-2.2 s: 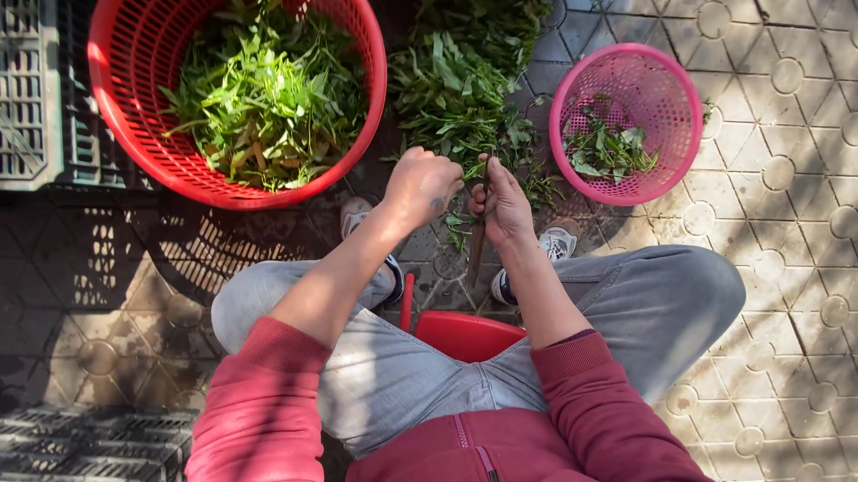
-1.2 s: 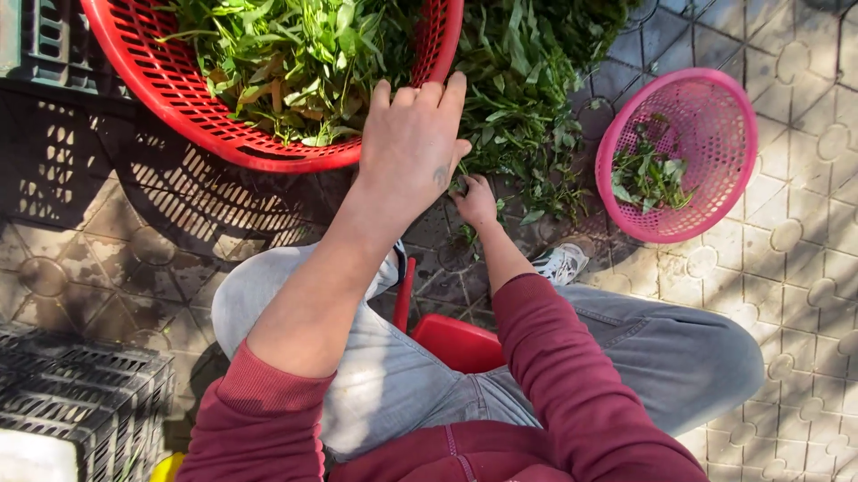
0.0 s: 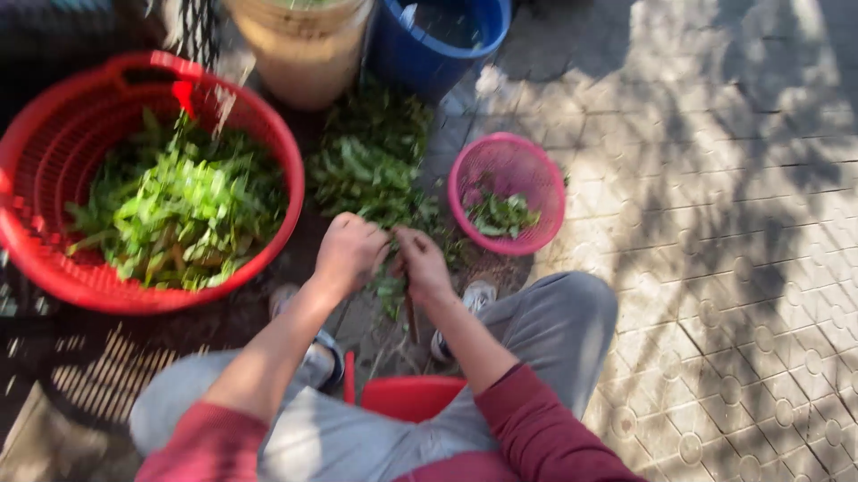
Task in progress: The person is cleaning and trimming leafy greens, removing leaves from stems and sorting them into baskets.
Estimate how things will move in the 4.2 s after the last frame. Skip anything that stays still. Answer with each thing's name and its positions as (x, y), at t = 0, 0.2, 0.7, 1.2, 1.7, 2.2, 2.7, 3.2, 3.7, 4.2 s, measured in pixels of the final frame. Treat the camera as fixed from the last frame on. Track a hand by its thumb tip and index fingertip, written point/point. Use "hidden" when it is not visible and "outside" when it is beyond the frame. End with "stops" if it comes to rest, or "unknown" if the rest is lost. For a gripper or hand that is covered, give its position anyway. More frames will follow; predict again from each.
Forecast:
knife with dark handle: (409, 301) (421, 291) (406, 278) (410, 269) (415, 287) (411, 290) (403, 286) (420, 249) (419, 254) (422, 268)
leafy green sprig: (389, 270) (356, 267) hidden hidden hidden hidden hidden hidden hidden hidden
leafy green sprig: hidden hidden hidden (366, 233) (380, 246) (395, 234) (317, 228) hidden hidden hidden
left hand: (391, 245)/(377, 246) (353, 225)/(339, 235) (303, 218)/(285, 189) (321, 226)/(322, 217) (369, 242)/(364, 246) (384, 245)/(376, 254) (312, 203)/(307, 197) (294, 220)/(276, 190) (311, 227)/(301, 198) (356, 249)/(350, 245)
right hand: (400, 230)/(396, 230) (460, 222)/(445, 236) (399, 236)/(404, 234) (395, 231)/(394, 229) (403, 226)/(393, 227) (408, 217)/(402, 215) (438, 233)/(415, 239) (410, 220)/(412, 210) (402, 230)/(399, 238) (407, 230)/(403, 243)

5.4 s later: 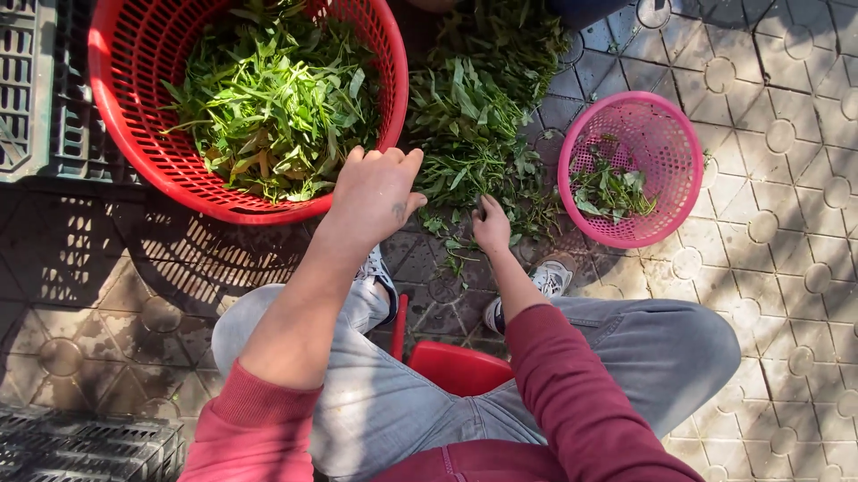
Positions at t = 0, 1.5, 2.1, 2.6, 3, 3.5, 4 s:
knife with dark handle: (481, 217) (486, 242) (512, 237) (493, 261) (502, 253) (489, 259) (511, 204)
leafy green sprig: hidden hidden (466, 189) (473, 200) (480, 209) hidden hidden
left hand: (419, 199)/(417, 156) (348, 122)/(291, 76) (442, 183)/(446, 150) (462, 201)/(455, 200) (466, 219)/(454, 225) (367, 175)/(343, 151) (406, 211)/(396, 156)
right hand: (475, 209)/(481, 196) (497, 200)/(501, 196) (501, 197)/(497, 195) (518, 197)/(490, 192) (513, 197)/(507, 182) (509, 214)/(511, 222) (511, 165)/(518, 158)

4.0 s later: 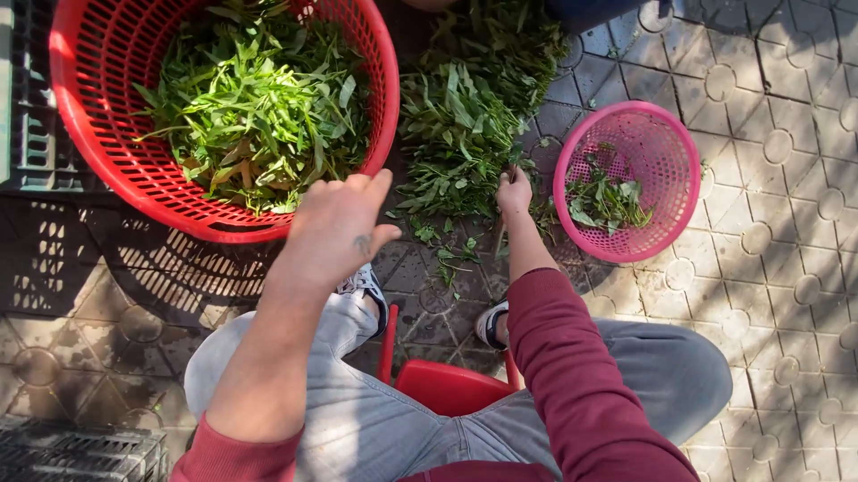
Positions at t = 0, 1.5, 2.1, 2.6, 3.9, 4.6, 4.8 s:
knife with dark handle: (505, 212) (482, 287) (483, 270) (516, 263) (501, 275) (480, 277) (476, 279)
leafy green sprig: hidden (451, 243) (457, 244) (367, 170) hidden hidden hidden
left hand: (397, 234)/(388, 175) (439, 229)/(438, 219) (453, 237)/(460, 239) (350, 176)/(350, 178) (451, 246)/(437, 239) (444, 211)/(448, 209) (437, 207)/(441, 208)
right hand: (506, 172)/(514, 165) (501, 218)/(473, 213) (471, 225)/(475, 222) (519, 222)/(537, 209) (490, 230)/(485, 235) (497, 225)/(488, 233) (505, 219)/(475, 224)

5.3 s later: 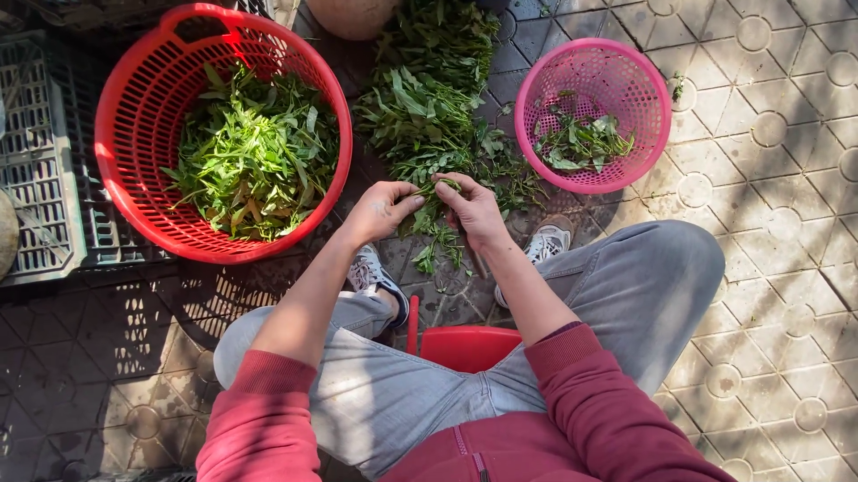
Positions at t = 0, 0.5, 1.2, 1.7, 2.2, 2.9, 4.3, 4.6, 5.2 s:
knife with dark handle: (472, 244) (467, 234) (478, 225) (452, 235) (471, 213) (473, 241) (443, 226) (441, 219) (474, 239)
leafy green sprig: hidden hidden hidden (434, 232) (445, 224) (430, 204) hidden hidden hidden
leafy green sprig: hidden hidden hidden hidden hidden hidden hidden (429, 225) (434, 188)
left hand: (422, 200)/(425, 203) (419, 197)/(424, 199) (412, 192)/(416, 194) (284, 145)/(240, 121) (420, 224)/(414, 206) (412, 201)/(407, 209) (384, 211)/(374, 179) (384, 205)/(381, 190) (414, 194)/(415, 197)
right hand: (437, 184)/(437, 175) (480, 162)/(456, 168) (508, 152)/(496, 167) (446, 233)/(448, 222) (453, 218)/(449, 211) (466, 169)/(447, 180) (441, 226)/(439, 219) (439, 222)/(439, 217) (485, 162)/(454, 170)

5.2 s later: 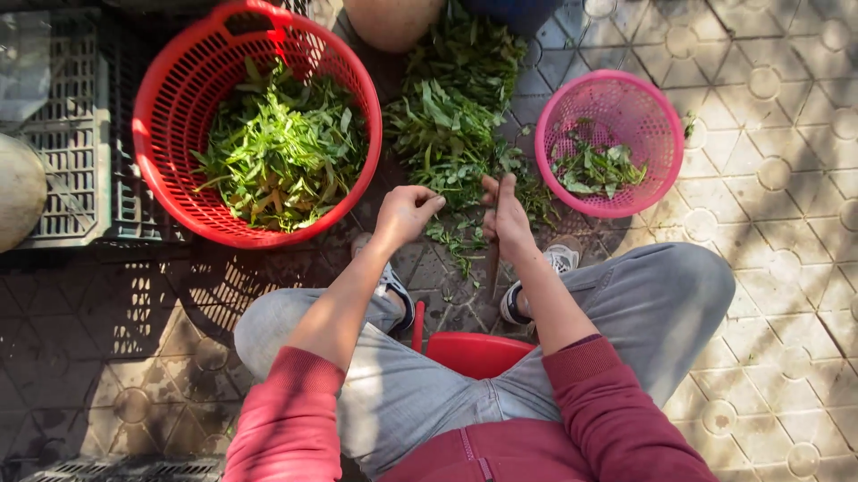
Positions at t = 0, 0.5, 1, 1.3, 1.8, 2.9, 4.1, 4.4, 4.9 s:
knife with dark handle: (493, 248) (469, 248) (486, 237) (470, 213) (484, 221) (489, 247) (487, 265) (500, 247) (497, 249)
leafy green sprig: (460, 195) (456, 225) hidden hidden hidden hidden hidden hidden hidden
leafy green sprig: hidden hidden hidden hidden hidden hidden (442, 228) (440, 218) (450, 198)
left hand: (441, 199)/(440, 202) (450, 214)/(451, 217) (351, 178)/(328, 165) (370, 192)/(348, 160) (419, 189)/(419, 175) (329, 155)/(295, 132) (412, 224)/(403, 193) (416, 210)/(417, 194) (437, 207)/(437, 205)
right hand: (513, 175)/(480, 180) (486, 177)/(483, 190) (487, 190)/(490, 189) (460, 169)/(469, 166) (467, 181)/(467, 180) (498, 192)/(501, 197) (461, 225)/(468, 223) (468, 214)/(471, 211) (506, 175)/(476, 185)

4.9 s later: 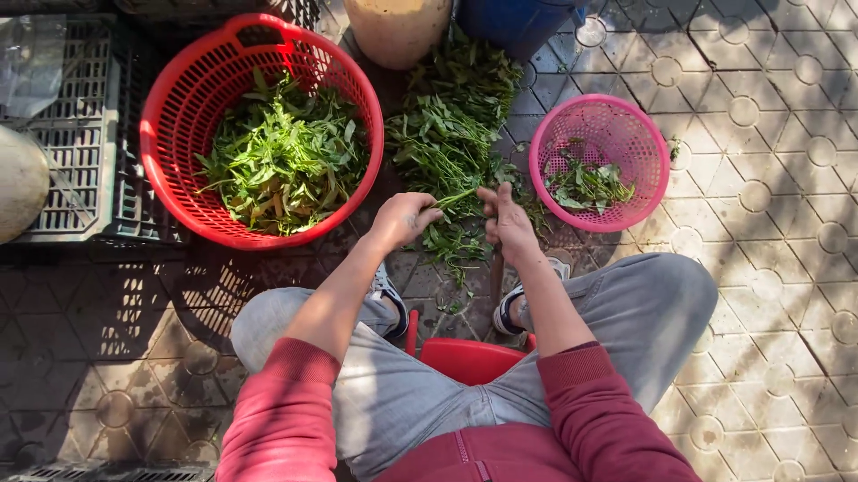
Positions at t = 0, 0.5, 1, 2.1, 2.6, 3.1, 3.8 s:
knife with dark handle: (497, 254) (467, 273) (488, 274) (473, 221) (508, 249) (476, 253) (482, 233)
leafy green sprig: (453, 204) (451, 224) hidden hidden hidden hidden hidden
leafy green sprig: hidden hidden hidden (445, 231) (447, 194) (459, 216) hidden
left hand: (441, 212)/(440, 210) (446, 219)/(446, 218) (348, 158)/(307, 125) (430, 242)/(441, 208) (426, 202)/(422, 203) (446, 223)/(448, 225) (406, 233)/(385, 207)
right hand: (509, 183)/(478, 193) (455, 204)/(452, 204) (528, 223)/(521, 237) (453, 232)/(453, 227) (526, 191)/(499, 200) (490, 187)/(482, 193) (478, 193)/(481, 187)

